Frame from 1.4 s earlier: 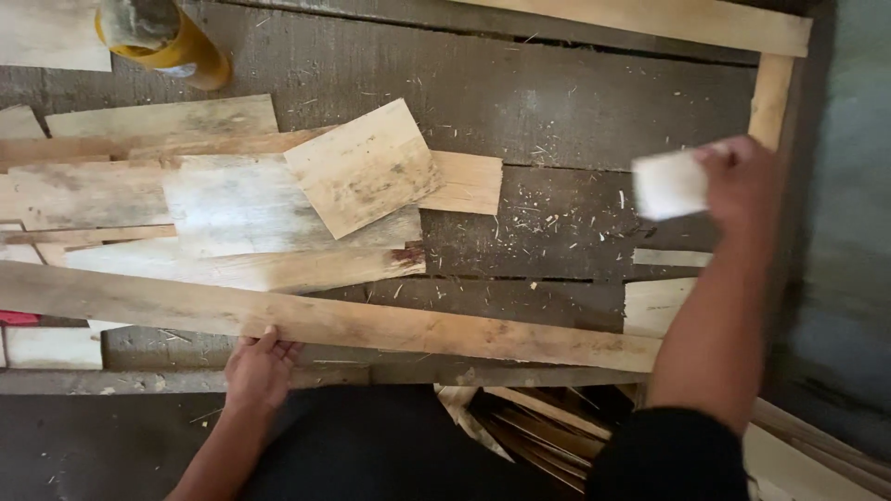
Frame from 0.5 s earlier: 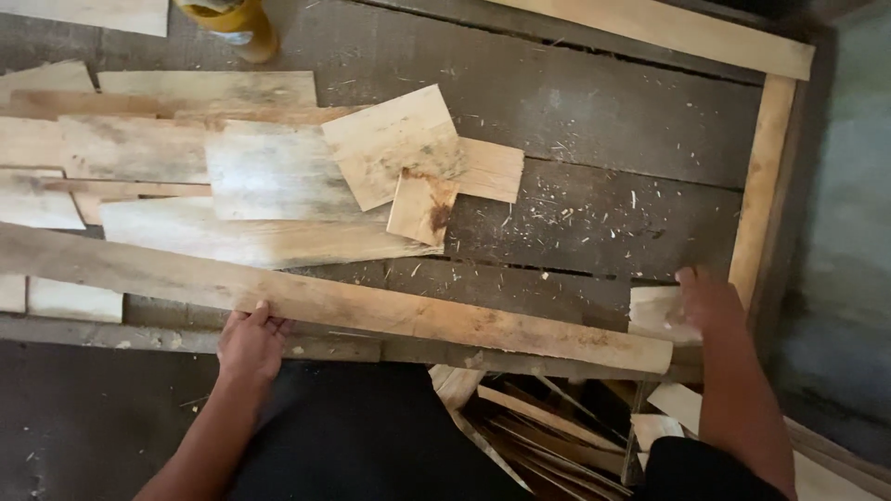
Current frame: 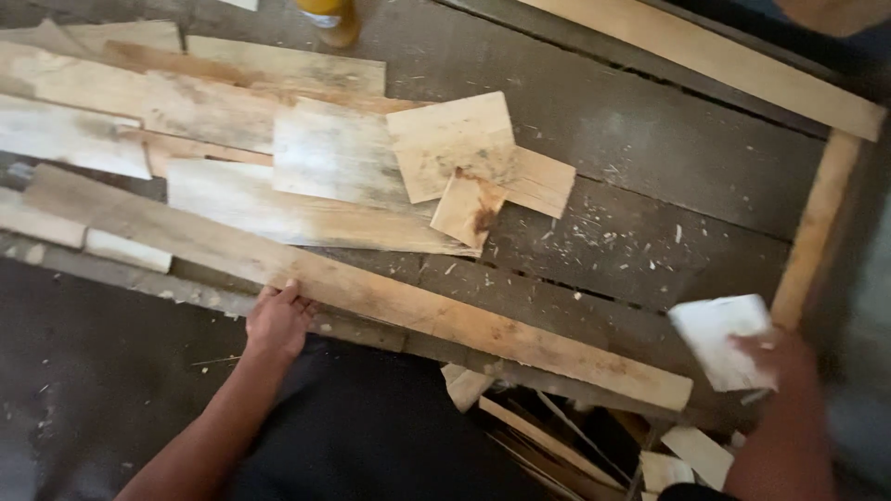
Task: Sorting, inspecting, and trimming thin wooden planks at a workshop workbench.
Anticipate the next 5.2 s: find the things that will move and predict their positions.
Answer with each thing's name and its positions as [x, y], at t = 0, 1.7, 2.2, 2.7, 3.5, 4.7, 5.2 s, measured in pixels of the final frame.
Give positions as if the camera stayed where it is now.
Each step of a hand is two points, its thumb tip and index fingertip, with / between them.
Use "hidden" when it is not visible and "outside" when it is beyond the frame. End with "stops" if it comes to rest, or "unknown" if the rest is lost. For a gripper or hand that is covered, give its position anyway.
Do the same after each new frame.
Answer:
long thin wooden plank: [348, 288] [313, 282] [289, 286] [275, 277] [255, 284] [307, 272] [289, 230]
pale split veneer offcut: [724, 341] hidden hidden [630, 273] [506, 205] [545, 182] [545, 182]
short orange wooden strip: [816, 227] hidden hidden [594, 162] [351, 118] [442, 139] [442, 139]
left hand: [290, 284]/[292, 279] [256, 280]/[268, 281] [224, 280]/[233, 282] [218, 275]/[225, 274] [181, 265]/[187, 264] [104, 224]/[69, 203] [60, 183]/[49, 177]

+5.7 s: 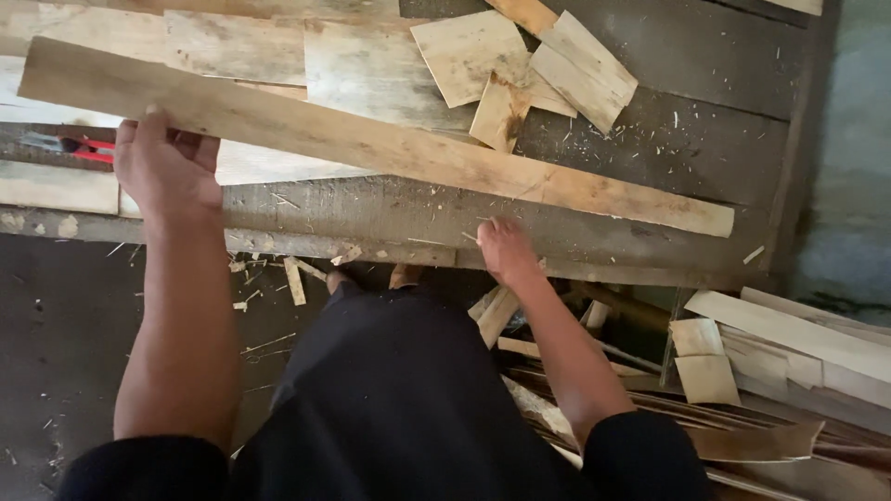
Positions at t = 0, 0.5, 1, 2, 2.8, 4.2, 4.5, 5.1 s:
long thin wooden plank: [383, 146] [391, 179] [422, 209] [472, 225] [444, 205] [481, 242] [506, 234] [506, 235]
left hand: [156, 109]/[154, 103] [160, 163]/[170, 166] [196, 205]/[199, 204] [232, 202]/[231, 202] [163, 211]/[208, 213] [183, 222]/[177, 228] [220, 220]/[216, 198] [242, 214]/[239, 203]
right hand: [487, 244]/[488, 239] [488, 274]/[495, 252] [505, 253]/[506, 197] [544, 243]/[536, 222] [543, 210]/[534, 185] [549, 246]/[552, 222] [532, 258]/[543, 218] [535, 246]/[542, 215]

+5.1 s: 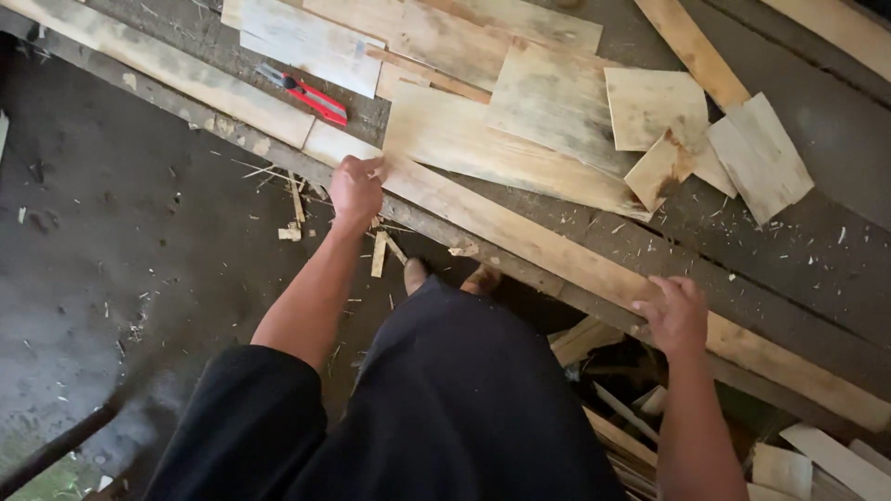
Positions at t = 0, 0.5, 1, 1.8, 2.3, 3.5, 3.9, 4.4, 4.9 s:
long thin wooden plank: [613, 283] [613, 284] [599, 278] [591, 271] [601, 282] [608, 288] [610, 295] [620, 295] [600, 277]
left hand: [378, 171]/[379, 160] [382, 176]/[385, 165] [386, 199]/[384, 181] [403, 204]/[388, 185] [406, 191]/[388, 174] [436, 211]/[397, 171] [434, 217]/[387, 178] [431, 221]/[391, 178] [430, 224]/[396, 189]
right hand: [632, 304]/[652, 276] [638, 307]/[656, 284] [597, 253]/[607, 232] [501, 233]/[495, 204] [562, 260]/[578, 231] [526, 277]/[547, 237] [547, 279]/[562, 244] [558, 284]/[564, 248] [557, 266]/[563, 233]

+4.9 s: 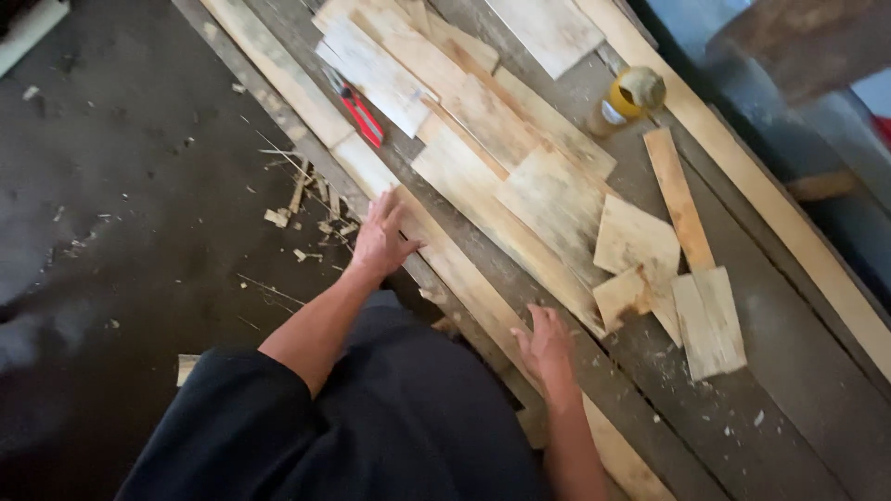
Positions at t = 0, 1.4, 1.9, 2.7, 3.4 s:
bunch of overlapping veneer sheets: [397, 56] [406, 34] [418, 39] [406, 14] outside
rectangular tan veneer sheet: [415, 53] [415, 53] [439, 58] [436, 43] [401, 1]
left hand: [420, 248]/[405, 205] [380, 28]/outside outside outside outside
right hand: [514, 333]/[530, 305] [480, 238]/[507, 229] [482, 209]/[493, 205] [494, 221]/[508, 221] [408, 123]/[423, 69]

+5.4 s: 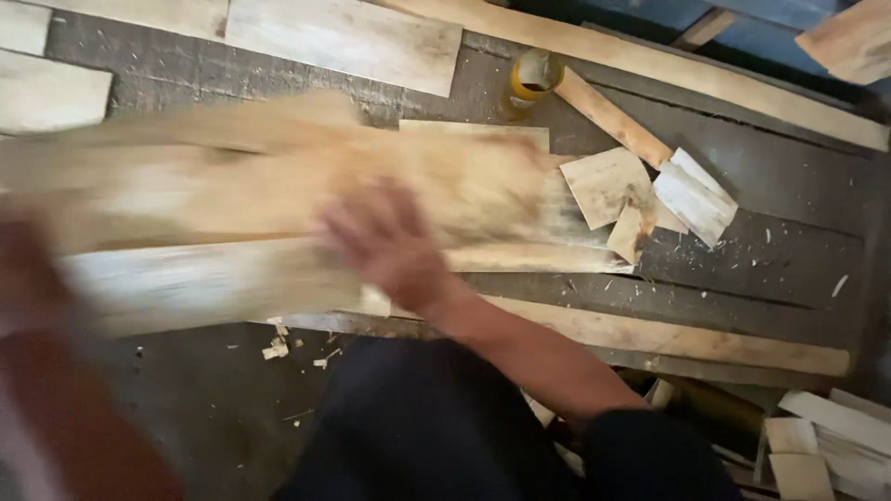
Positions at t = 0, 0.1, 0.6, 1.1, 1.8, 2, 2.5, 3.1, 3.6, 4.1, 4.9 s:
bunch of overlapping veneer sheets: [271, 209] [369, 208] [644, 197] [625, 207] [621, 213] stops
red utility knife: [301, 266] [301, 266] [301, 266] [310, 274] [457, 269] [477, 275] [510, 287] [491, 283] [563, 276] [598, 244] [572, 284]
rectangular tan veneer sheet: [278, 192] [383, 200] [666, 184] [638, 205] [636, 228] [636, 228] [636, 228] [636, 228] [636, 228] [636, 228] [648, 234]
right hand: [342, 242]/[319, 214] [439, 248]/[412, 231] [670, 231]/[652, 203] [636, 245]/[636, 203] [465, 277]/[458, 258] [505, 278]/[501, 273] [537, 297]/[532, 290] [516, 291]/[513, 282] [574, 291]/[570, 283] [612, 257]/[612, 250] [650, 259]/[673, 220]

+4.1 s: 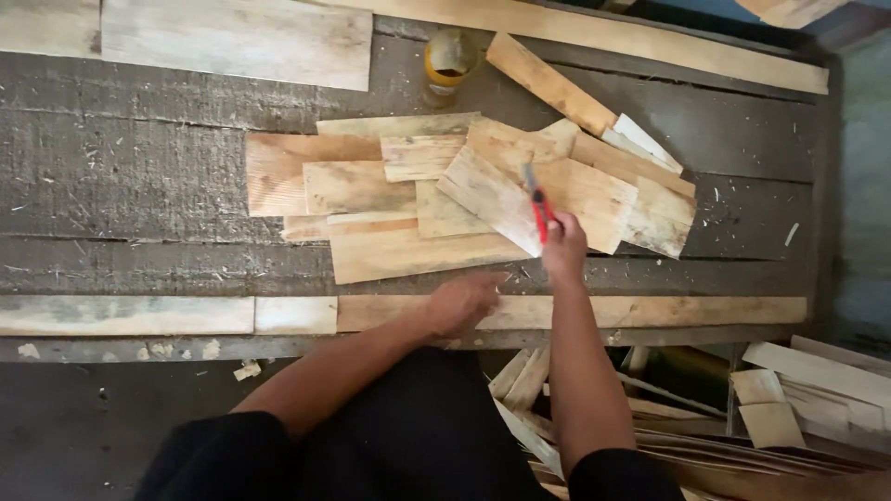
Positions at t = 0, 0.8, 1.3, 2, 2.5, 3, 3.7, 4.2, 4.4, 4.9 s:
red utility knife: [539, 209] [515, 251] stops
rectangular tan veneer sheet: [588, 203] [594, 195] [636, 167] [304, 310] [98, 303] [88, 272] [54, 269] [35, 268] stops
left hand: [483, 311]/[496, 302] [362, 344]/[355, 343] [366, 348]/[361, 347] [233, 331]/[235, 324] [0, 353]/[1, 346] outside outside outside outside outside
right hand: [557, 221]/[558, 215] [598, 220]/[617, 178] [692, 173]/[702, 165] [351, 285]/[353, 255] [191, 288]/[193, 286] [154, 263]/[160, 264] [162, 258]/[167, 257] [133, 261]/[140, 256] [136, 263]/[150, 252] [129, 266]/[144, 254]

